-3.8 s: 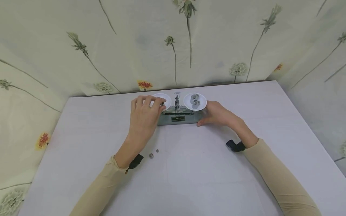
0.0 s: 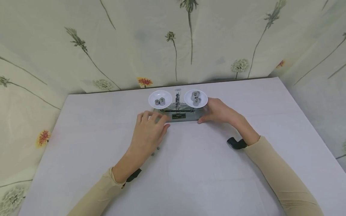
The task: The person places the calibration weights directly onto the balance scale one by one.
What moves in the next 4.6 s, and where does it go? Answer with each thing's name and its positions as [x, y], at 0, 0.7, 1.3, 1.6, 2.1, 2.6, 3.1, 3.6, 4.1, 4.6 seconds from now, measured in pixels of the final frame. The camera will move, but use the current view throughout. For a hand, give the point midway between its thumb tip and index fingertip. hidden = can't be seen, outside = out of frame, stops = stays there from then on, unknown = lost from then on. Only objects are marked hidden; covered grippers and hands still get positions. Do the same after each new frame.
left hand: [175, 122] [173, 130] [170, 137] [168, 141] [167, 144] [166, 143] [165, 143] [163, 137] [165, 133] [166, 129]

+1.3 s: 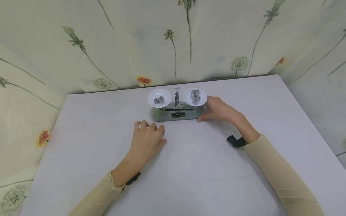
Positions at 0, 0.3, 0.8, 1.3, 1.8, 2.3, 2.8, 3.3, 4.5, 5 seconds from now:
left hand: [170, 136] [168, 140] [166, 143] [165, 142] [165, 141] [162, 136] [165, 132] [166, 128] [163, 109] [164, 105]

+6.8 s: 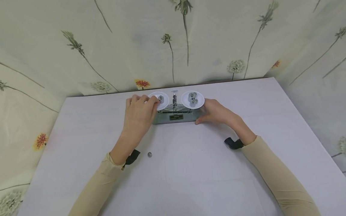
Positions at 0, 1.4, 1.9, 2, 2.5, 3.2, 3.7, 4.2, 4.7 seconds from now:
left hand: [164, 104] [166, 118] [167, 124] [167, 126] [166, 130] [166, 142] [162, 147] [159, 143] [157, 142]

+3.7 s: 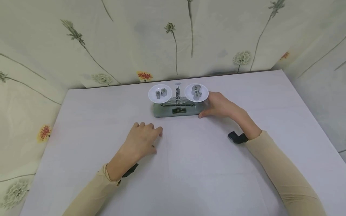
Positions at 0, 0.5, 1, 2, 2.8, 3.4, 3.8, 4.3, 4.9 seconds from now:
small steel calibration weight: hidden hidden hidden hidden hidden [161, 115] [160, 105] [159, 99] [160, 97]
left hand: [165, 142] [161, 138] [160, 136] [160, 131] [165, 122] [166, 114] [167, 105] [166, 100] [168, 98]

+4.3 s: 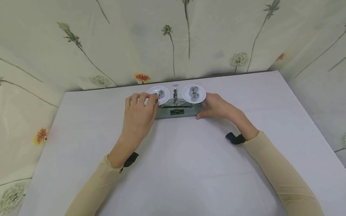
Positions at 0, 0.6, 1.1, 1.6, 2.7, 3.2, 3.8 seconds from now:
left hand: [164, 101] [166, 100] [168, 98] [169, 98] [169, 97] [168, 97] [158, 95]

